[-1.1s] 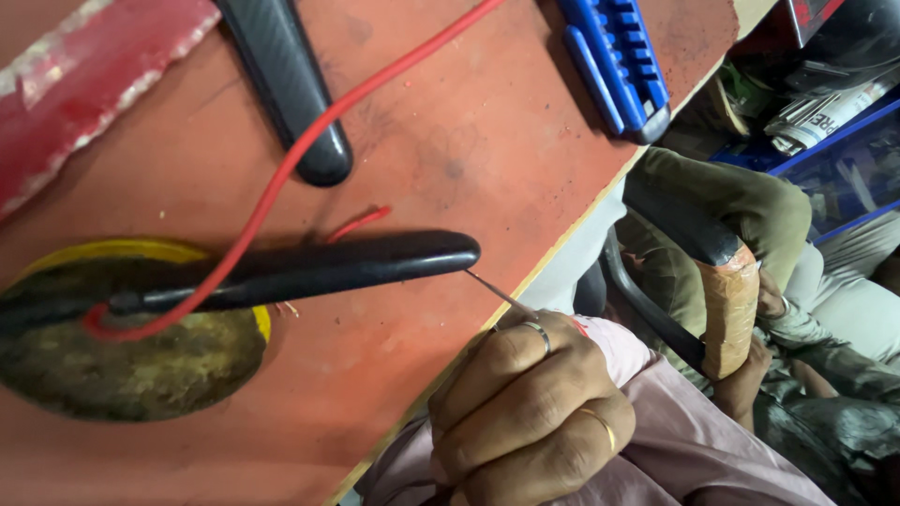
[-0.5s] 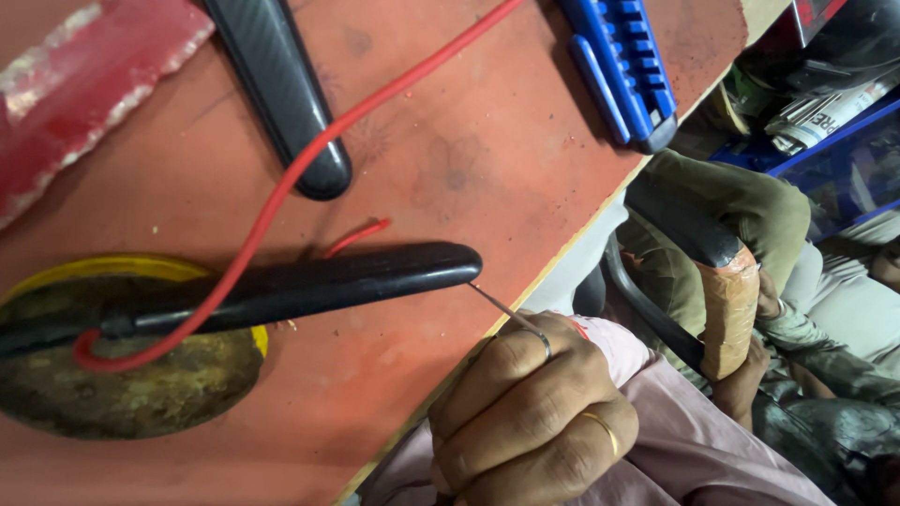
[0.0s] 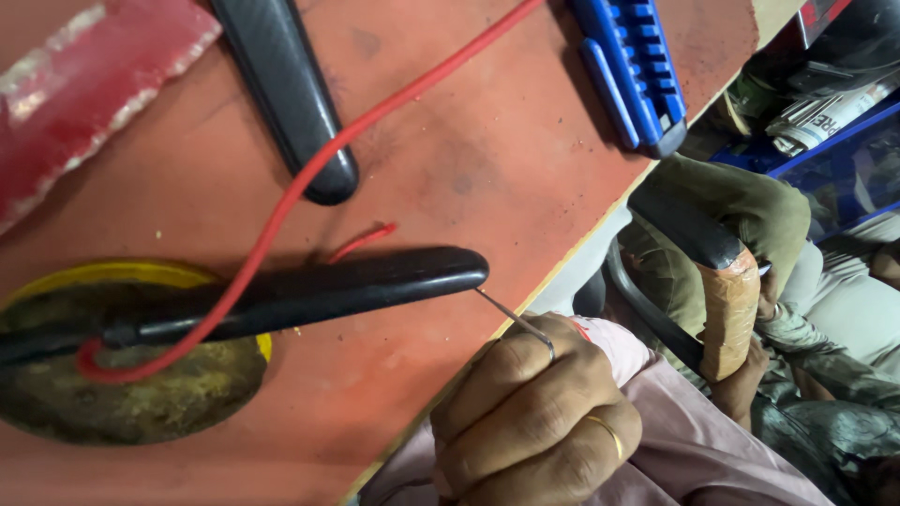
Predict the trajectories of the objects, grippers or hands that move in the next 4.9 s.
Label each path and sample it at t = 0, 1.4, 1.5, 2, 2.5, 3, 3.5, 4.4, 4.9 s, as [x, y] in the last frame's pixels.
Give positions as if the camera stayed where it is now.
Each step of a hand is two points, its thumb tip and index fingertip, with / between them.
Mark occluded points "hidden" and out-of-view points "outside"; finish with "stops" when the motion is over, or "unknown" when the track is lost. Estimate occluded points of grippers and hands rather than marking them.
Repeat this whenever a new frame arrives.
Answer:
thin metal needle: [505, 311] [597, 442] [539, 464] outside outside outside outside outside outside
left hand: [443, 443]/[441, 461] outside outside outside outside outside outside outside outside
right hand: [700, 340]/[700, 323] [539, 496]/[629, 480] [551, 446]/[641, 502] outside outside outside outside outside outside

